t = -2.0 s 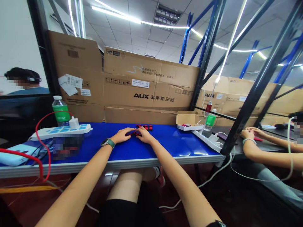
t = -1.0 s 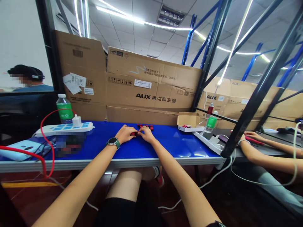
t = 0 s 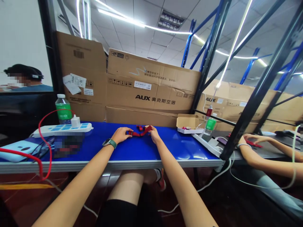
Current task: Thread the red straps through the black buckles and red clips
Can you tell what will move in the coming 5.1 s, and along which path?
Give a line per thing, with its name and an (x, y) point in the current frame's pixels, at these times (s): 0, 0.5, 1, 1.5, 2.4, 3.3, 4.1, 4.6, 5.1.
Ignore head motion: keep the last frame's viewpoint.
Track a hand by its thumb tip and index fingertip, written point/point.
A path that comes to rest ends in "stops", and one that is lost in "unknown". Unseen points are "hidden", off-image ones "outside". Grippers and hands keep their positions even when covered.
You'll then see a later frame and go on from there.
red strap: (140, 134) (137, 135) (135, 135) (122, 133) hidden (116, 134) stops
red strap: (141, 128) (141, 128) (141, 128) (141, 128) (138, 132) (134, 135) (136, 132) stops
black buckle: (130, 133) (130, 133) (135, 135) (141, 137) hidden hidden hidden hidden hidden
left hand: (132, 135)/(133, 131) (134, 136)/(134, 134) (133, 135)/(132, 135) (109, 127)/(111, 123) (118, 134)/(123, 132) (135, 138)/(135, 135) (133, 134)/(134, 132) (134, 136)/(136, 133) (134, 132)/(132, 133)
right hand: (148, 129)/(146, 127) (133, 139)/(133, 134) (134, 139)/(136, 137) (139, 138)/(140, 137) (138, 136)/(136, 134) (136, 136)/(136, 133) (139, 132)/(140, 132) (137, 135)/(135, 130) (134, 136)/(134, 131)

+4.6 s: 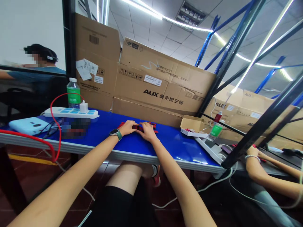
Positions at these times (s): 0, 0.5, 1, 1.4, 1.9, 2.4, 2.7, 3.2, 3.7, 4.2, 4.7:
red strap: (139, 127) (140, 127) (131, 119) (131, 124) (129, 129) (133, 135) (127, 132) (116, 127) stops
red strap: (150, 124) (150, 124) (150, 124) (150, 124) (150, 124) (140, 126) (141, 126) stops
black buckle: (135, 127) (139, 126) (146, 126) (155, 131) (160, 134) (160, 134) (160, 134) (160, 134) (160, 134) hidden hidden
left hand: (138, 130)/(140, 127) (138, 126)/(137, 127) (119, 113)/(118, 111) (131, 115)/(131, 114) (126, 120)/(129, 117) (132, 127)/(130, 126) (128, 128)/(131, 125) (137, 131)/(140, 128) (138, 130)/(140, 127) (138, 128)/(139, 127) (138, 127)/(141, 127)
right hand: (142, 129)/(140, 124) (138, 130)/(139, 125) (147, 127)/(146, 124) (158, 133)/(161, 131) (147, 129)/(147, 126) (145, 130)/(143, 127) (149, 129)/(145, 126) (145, 128)/(141, 128) (145, 126)/(144, 128) (154, 124)/(156, 116) (140, 129)/(141, 127)

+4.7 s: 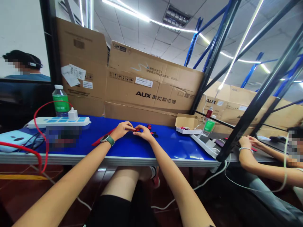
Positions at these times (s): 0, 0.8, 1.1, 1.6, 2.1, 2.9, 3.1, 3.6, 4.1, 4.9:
red strap: (136, 130) (133, 120) (125, 132) (128, 143) (119, 140) (114, 131) stops
red strap: (150, 127) (150, 127) (150, 127) (149, 127) (148, 121) (137, 130) (135, 131) (135, 129) (137, 130) (131, 130)
black buckle: (134, 130) (147, 129) (150, 132) hidden hidden hidden hidden hidden hidden hidden
left hand: (132, 130)/(135, 130) (118, 116)/(121, 115) (121, 116)/(123, 116) (130, 131)/(130, 122) (126, 130)/(125, 130) (134, 134)/(139, 127) (134, 135)/(137, 131) (135, 132)/(136, 128) (131, 127)/(132, 122) (128, 127)/(128, 128)
right hand: (134, 132)/(135, 130) (147, 130)/(149, 127) (154, 130)/(156, 128) (144, 129)/(146, 130) (148, 122)/(148, 120) (138, 129)/(138, 131) (136, 130)/(137, 131) (137, 129)/(138, 130) (150, 126)/(147, 122) (132, 134)/(135, 133)

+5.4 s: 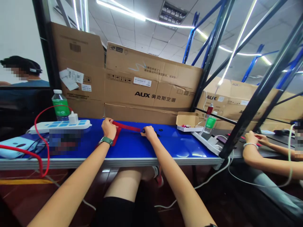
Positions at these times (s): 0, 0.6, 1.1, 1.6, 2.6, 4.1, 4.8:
red strap: (127, 127) (128, 143) (122, 142) (120, 139) (121, 132) (121, 132) (129, 137)
black buckle: hidden hidden hidden hidden hidden (142, 127) (125, 123)
left hand: (112, 121)/(114, 121) (129, 125)/(128, 126) (129, 133)/(129, 132) (126, 131)/(127, 128) unknown
right hand: (142, 133)/(144, 132) (149, 130)/(149, 128) (149, 129)/(147, 128) (146, 131)/(151, 128) (136, 133)/(133, 131) (145, 126)/(143, 126) (132, 138)/(132, 135)

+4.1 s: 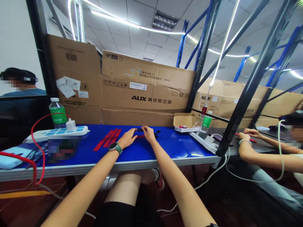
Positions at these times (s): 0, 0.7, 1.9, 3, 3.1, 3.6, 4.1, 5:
red strap: (118, 135) (127, 141) (136, 131) (134, 134) stops
black buckle: (139, 131) (123, 127) (129, 132) (132, 135) stops
left hand: (137, 136)/(139, 130) (123, 129)/(124, 126) (131, 132)/(129, 130) (132, 136)/(131, 134) (131, 135)/(131, 133) (132, 135)/(131, 133) (133, 135)/(132, 134) (131, 134)/(130, 131)
right hand: (142, 128)/(140, 129) (130, 141)/(130, 138) (138, 130)/(135, 132) (133, 136)/(133, 134) (133, 136)/(133, 132) (135, 132)/(135, 132) (134, 134)/(136, 133) (131, 137)/(133, 132)

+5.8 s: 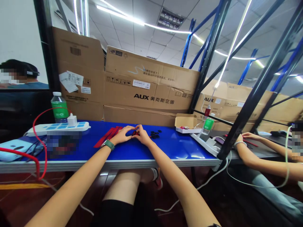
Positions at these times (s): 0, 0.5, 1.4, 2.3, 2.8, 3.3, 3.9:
black buckle: hidden (153, 135) (153, 134) (147, 128) (142, 131) (139, 135) (138, 137)
left hand: (132, 136)/(134, 130) (134, 140)/(134, 136) (132, 136)/(134, 136) (136, 138)/(135, 138) stops
right hand: (132, 136)/(135, 129) (137, 137)/(136, 131) (159, 133)/(160, 131) (147, 127)/(146, 124) (141, 131)/(142, 129) (138, 136)/(138, 134) (137, 138)/(137, 136)

